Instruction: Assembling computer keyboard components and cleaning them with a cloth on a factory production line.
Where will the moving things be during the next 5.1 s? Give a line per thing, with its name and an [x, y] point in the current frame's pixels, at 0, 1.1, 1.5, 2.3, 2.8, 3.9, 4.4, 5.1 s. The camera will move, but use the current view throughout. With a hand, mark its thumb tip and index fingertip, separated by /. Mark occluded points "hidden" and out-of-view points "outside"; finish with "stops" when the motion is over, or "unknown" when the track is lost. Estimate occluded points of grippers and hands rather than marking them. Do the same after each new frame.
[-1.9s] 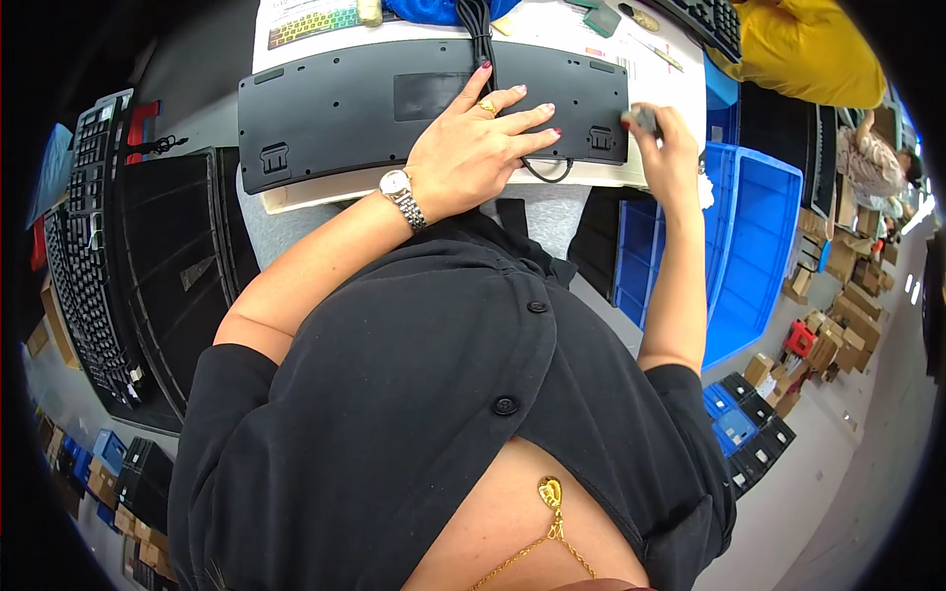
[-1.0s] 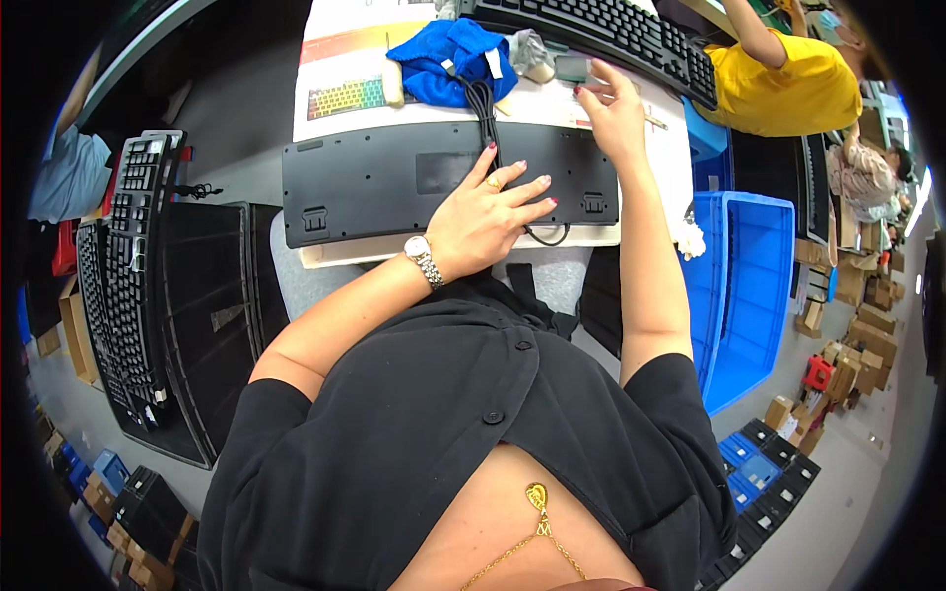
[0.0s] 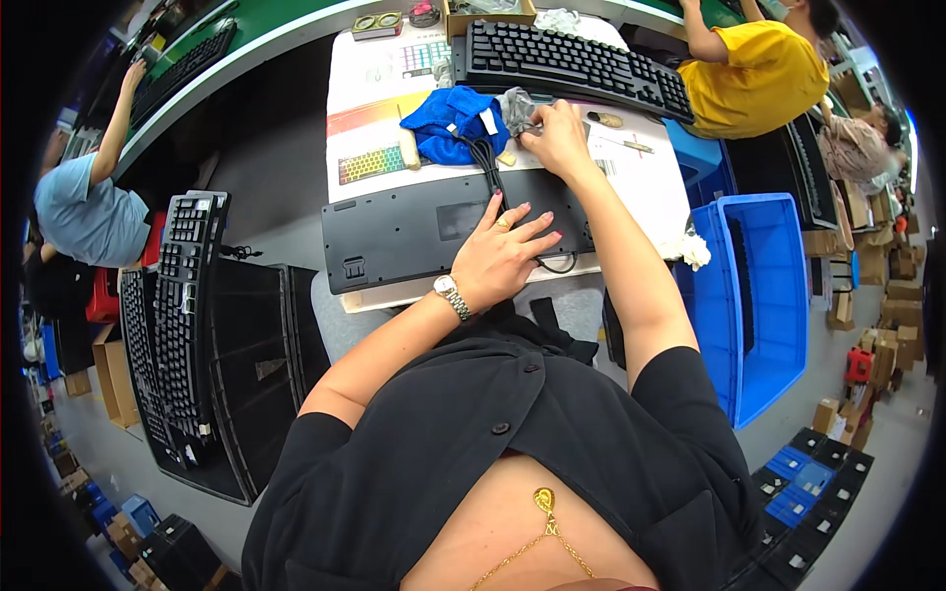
small gray sanding pad: [535, 126] [580, 131] stops
blue cleaning cloth: [454, 124] [467, 62] [681, 97] [620, 263] [617, 211] [607, 235] [615, 216] [615, 210]
right hand: [530, 133]/[537, 120] outside [823, 101]/[802, 66] [621, 238]/[621, 228] [608, 184]/[610, 177] [604, 222]/[607, 216] [613, 199]/[618, 195] [612, 191]/[617, 187]

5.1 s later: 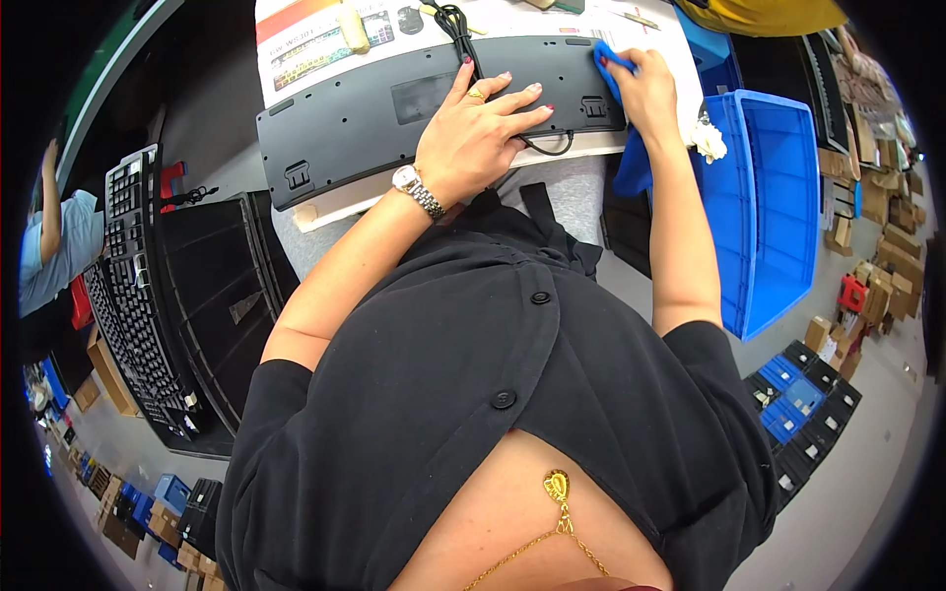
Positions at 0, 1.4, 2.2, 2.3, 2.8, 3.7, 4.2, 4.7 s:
black keyboard with bundled cable: [432, 108] [432, 108] [432, 108] [420, 104] [431, 107] [435, 114] [453, 119] [438, 77]
blue cleaning cloth: [618, 86] outside outside stops
left hand: [515, 137]/[545, 112] [480, 184]/[480, 172] [270, 173]/[267, 135] [271, 171]/[275, 130] [288, 166]/[304, 127] [277, 202]/[288, 170] [269, 198]/[290, 147] [260, 183]/[274, 133]

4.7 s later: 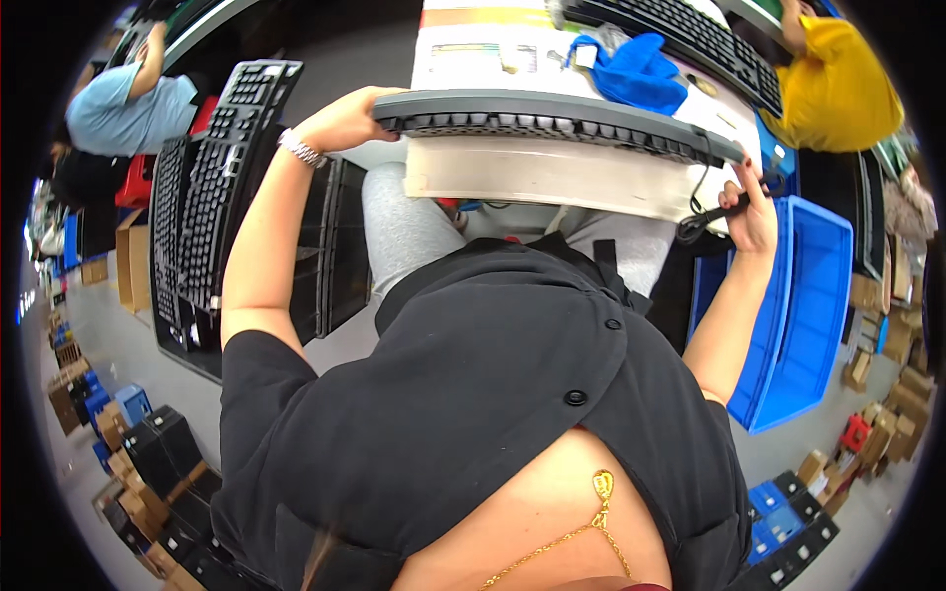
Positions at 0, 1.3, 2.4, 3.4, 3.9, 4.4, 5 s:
black keyboard with bundled cable: [565, 118] [582, 130] [562, 127] [566, 131] [565, 123] [557, 109] [553, 148]
left hand: [389, 138]/[418, 104] [532, 96]/[524, 80] [620, 97]/[604, 71] [419, 139]/[397, 89] [419, 128]/[402, 84] [403, 92]/[405, 83] [397, 76]/[416, 105]
right hand: [746, 167]/[737, 152] [745, 171]/[733, 157] [737, 157]/[731, 153] [715, 144]/[710, 142] [734, 147]/[716, 148] [743, 141]/[722, 143] [733, 149]/[723, 150]

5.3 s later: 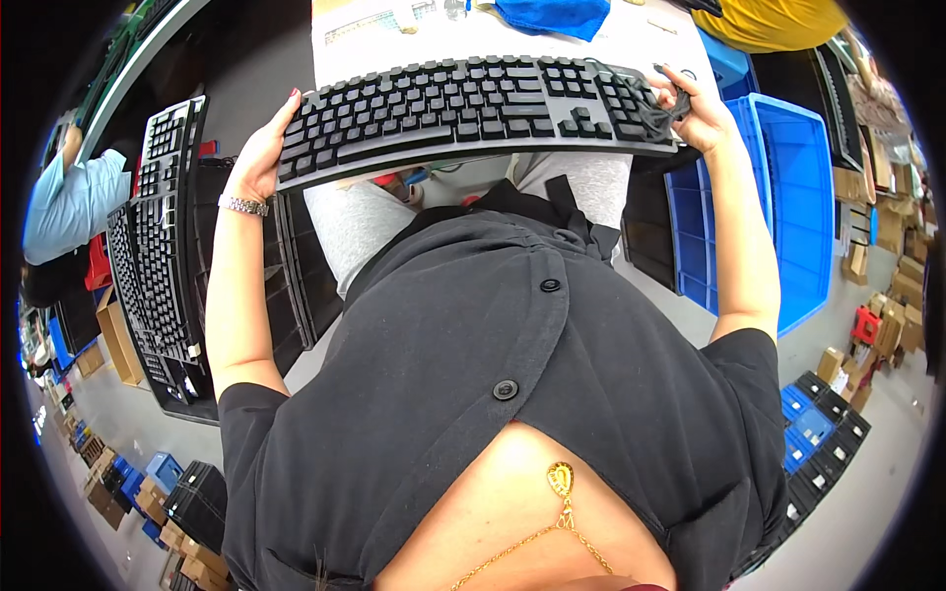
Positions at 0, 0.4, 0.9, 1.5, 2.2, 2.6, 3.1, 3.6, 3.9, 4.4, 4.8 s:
black keyboard with bundled cable: [476, 109] [474, 89] [476, 70] [481, 70] [481, 81] [457, 92] [468, 102] [473, 109] [471, 108] [471, 116] [488, 102]
left hand: [295, 96]/[319, 110] [302, 112]/[317, 119] [315, 105]/[336, 119] [316, 106]/[337, 117] [304, 101]/[335, 106] [254, 139]/[309, 126] [260, 142]/[309, 138] [284, 140]/[315, 146] [280, 137]/[313, 145] [277, 138]/[307, 143] [263, 136]/[295, 144]
right hand: [687, 53]/[674, 53] [705, 51]/[691, 45] [682, 41]/[663, 32] [684, 42]/[666, 33] [695, 59]/[677, 49] [687, 54]/[671, 45] [702, 71]/[687, 61] [707, 80]/[692, 68] [706, 79]/[690, 67] [693, 78]/[680, 67] [686, 69]/[670, 59]

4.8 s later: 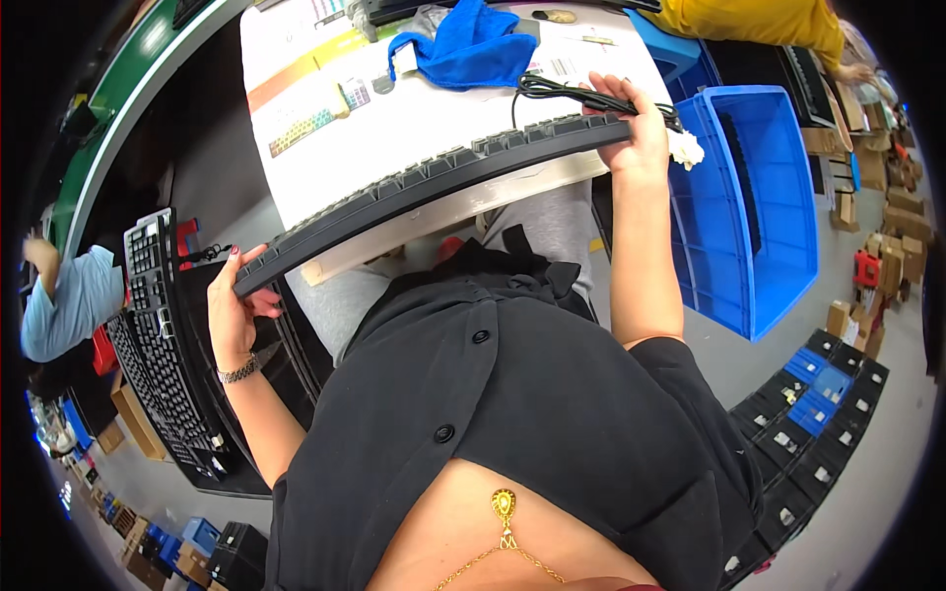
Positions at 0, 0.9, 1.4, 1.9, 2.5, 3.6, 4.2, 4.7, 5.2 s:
black keyboard with bundled cable: [429, 182] [440, 191] [432, 184] [406, 147] [392, 130] [390, 142] [392, 137] [403, 130] [415, 160]
left hand: [232, 253]/[264, 250] [232, 268]/[260, 251] [212, 261]/[237, 236] [199, 231]/[228, 193] [212, 175]/[249, 168] [219, 192]/[246, 176] [225, 179]/[255, 202] [229, 183]/[256, 204] [293, 247]/[266, 224]
right hand: [629, 86]/[611, 78] [625, 92]/[607, 86] [623, 85]/[606, 78] [603, 58]/[590, 54] [578, 39]/[566, 39] [477, 126]/[528, 120] [486, 101]/[537, 107] [592, 67]/[619, 70] [603, 90]/[600, 67]

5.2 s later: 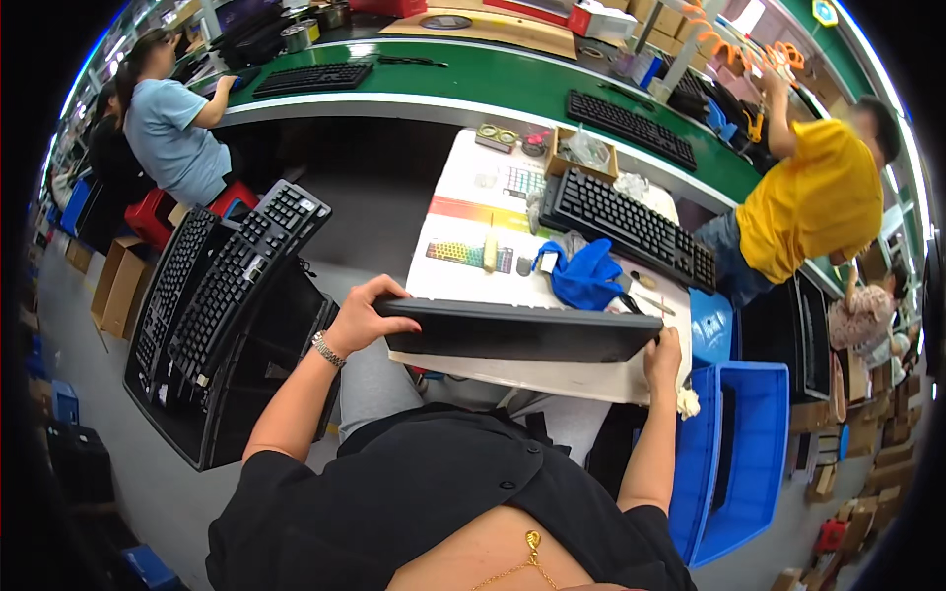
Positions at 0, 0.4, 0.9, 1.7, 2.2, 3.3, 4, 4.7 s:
black keyboard with bundled cable: [517, 329] [519, 342] [478, 254] [501, 86] [530, 95] [583, 110] [583, 110] hidden
black keyboard top assembly with keys: [636, 229] [636, 229] [636, 229] [636, 229] [636, 229] [639, 233] [709, 256] [572, 320]
left hand: [410, 323]/[403, 293] [468, 348]/[475, 328] [403, 259]/[435, 234] [477, 81]/[494, 72] [507, 101]/[514, 86] [580, 191]/[571, 175] [620, 188]/[617, 166] [457, 290]/[460, 258]
right hand: [649, 345]/[654, 327] [650, 339]/[646, 324] [641, 258]/[630, 243] [649, 142]/[650, 138] [717, 240]/[719, 241] [718, 279]/[705, 284] [776, 338]/[770, 323] [691, 371]/[678, 357]

